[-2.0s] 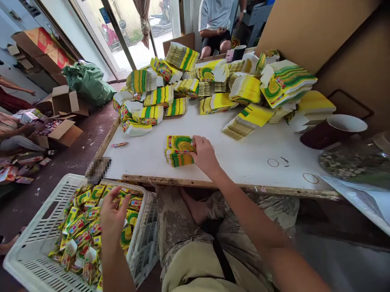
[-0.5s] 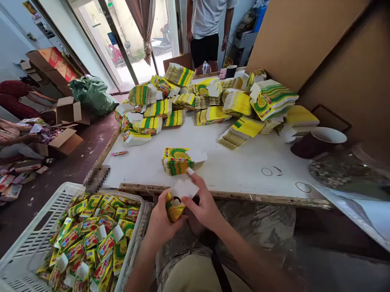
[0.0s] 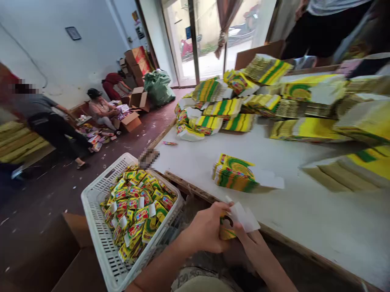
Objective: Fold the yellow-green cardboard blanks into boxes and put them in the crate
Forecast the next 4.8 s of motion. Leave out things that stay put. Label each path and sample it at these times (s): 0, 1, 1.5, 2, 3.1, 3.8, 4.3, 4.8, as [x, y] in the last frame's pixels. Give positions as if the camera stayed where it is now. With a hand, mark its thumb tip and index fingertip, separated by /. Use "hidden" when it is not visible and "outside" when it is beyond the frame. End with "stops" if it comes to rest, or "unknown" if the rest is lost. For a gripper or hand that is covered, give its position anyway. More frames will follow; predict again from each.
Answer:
yellow-green cardboard box: [230, 225] [223, 211] [189, 202] hidden hidden hidden hidden hidden
yellow-green cardboard box: hidden hidden [234, 164] [236, 162] [211, 199] [225, 219] [256, 208] [251, 232]
left hand: [227, 242]/[228, 209] [211, 204]/[207, 198] [178, 192]/[177, 190] [168, 198]/[162, 192] [202, 198]/[201, 190] [225, 115]/[209, 94] [247, 226]/[246, 190] [245, 250]/[253, 224]
right hand: [229, 221]/[226, 200] [235, 224]/[232, 217] [225, 213]/[235, 192] [246, 172]/[245, 164] [230, 210]/[230, 213] [247, 222]/[241, 223] [263, 219]/[290, 199] [253, 227]/[255, 203]

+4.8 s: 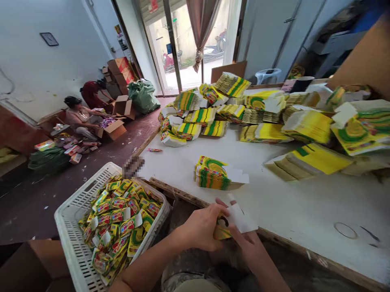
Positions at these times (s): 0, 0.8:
yellow-green cardboard box: [225, 225] [210, 209]
left hand: [222, 243]/[228, 218] [202, 202]/[197, 195]
right hand: [227, 220]/[228, 199] [225, 219]/[217, 211]

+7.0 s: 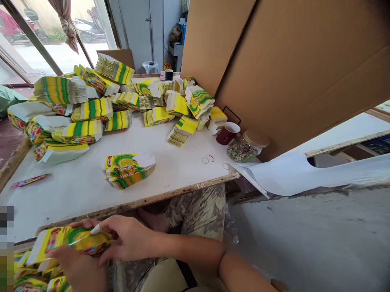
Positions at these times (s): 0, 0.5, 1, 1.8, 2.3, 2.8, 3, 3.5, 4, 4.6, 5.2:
yellow-green cardboard box: [74, 242] [109, 224] [119, 230] [115, 223] [117, 231] [119, 223] [103, 237] [71, 281] outside stops
yellow-green cardboard box: hidden hidden hidden hidden hidden hidden hidden [121, 167] [124, 199] [128, 195] [129, 196]
right hand: [92, 274]/[94, 233] [127, 211]/[123, 214] [124, 221]/[122, 196] [123, 230]/[116, 209] [123, 242]/[121, 229] [124, 234]/[121, 213] [121, 236]/[118, 203] [136, 172]/[131, 162] [136, 176]/[133, 172] [142, 194]/[139, 190] [141, 196]/[142, 197]

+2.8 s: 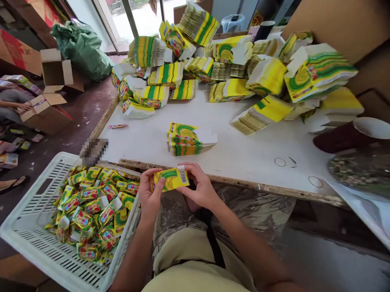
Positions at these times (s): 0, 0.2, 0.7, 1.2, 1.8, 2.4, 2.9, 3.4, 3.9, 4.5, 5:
yellow-green cardboard box: [169, 178] [156, 182] [134, 197] [112, 212] stops
yellow-green cardboard box: hidden hidden [182, 133] [178, 162] [180, 159] [182, 161] [164, 175] [163, 175] [163, 178] [159, 177] [172, 180]
left hand: [164, 178]/[159, 171] [145, 179]/[142, 175] [136, 190]/[130, 183] [177, 174]/[169, 161] [172, 172]/[167, 164] [176, 180]/[172, 171] [154, 179]/[164, 164] [151, 181]/[156, 163] [148, 183]/[153, 166] [148, 175]/[163, 170] [159, 179]/[164, 171]
right hand: [176, 188]/[177, 172] [174, 189]/[176, 162] [192, 142]/[191, 131] [195, 145]/[193, 141] [191, 164]/[189, 160] [193, 166]/[194, 166] [177, 180]/[180, 178] [174, 183]/[179, 178] [175, 185]/[180, 183] [170, 193]/[175, 180] [187, 182]/[188, 185]

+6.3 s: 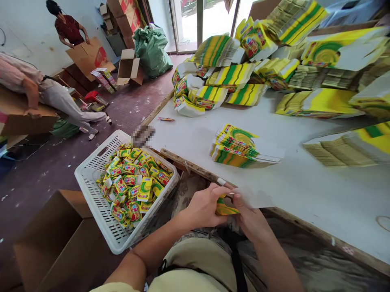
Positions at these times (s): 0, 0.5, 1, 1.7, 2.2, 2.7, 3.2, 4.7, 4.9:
yellow-green cardboard box: [227, 205] [221, 200] [214, 191] [181, 188] [160, 185] stops
yellow-green cardboard box: hidden hidden [242, 136] [239, 136] [209, 164] [201, 176] [218, 186] stops
left hand: [229, 218]/[232, 191] [224, 212]/[220, 179] [217, 202]/[220, 181] [163, 177]/[155, 165] [213, 187]/[207, 162] unknown

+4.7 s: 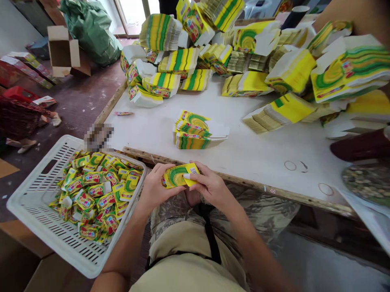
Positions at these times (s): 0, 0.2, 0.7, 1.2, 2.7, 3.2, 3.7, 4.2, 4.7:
yellow-green cardboard box: [180, 176] [182, 174] [139, 175] [106, 206] stops
yellow-green cardboard box: [194, 122] [194, 122] [194, 122] [193, 119] [188, 189] [193, 192] [194, 189] [184, 185] [178, 177]
left hand: [185, 186]/[176, 167] [184, 185]/[178, 166] [141, 186]/[134, 170] [153, 184]/[152, 173] [194, 220]/[187, 170] [201, 204]/[197, 171] [200, 210]/[197, 178] [184, 200]/[177, 177] [176, 188]/[171, 169]
right hand: [188, 184]/[183, 178] [189, 182]/[188, 175] [189, 169]/[196, 148] [205, 130]/[204, 119] unknown

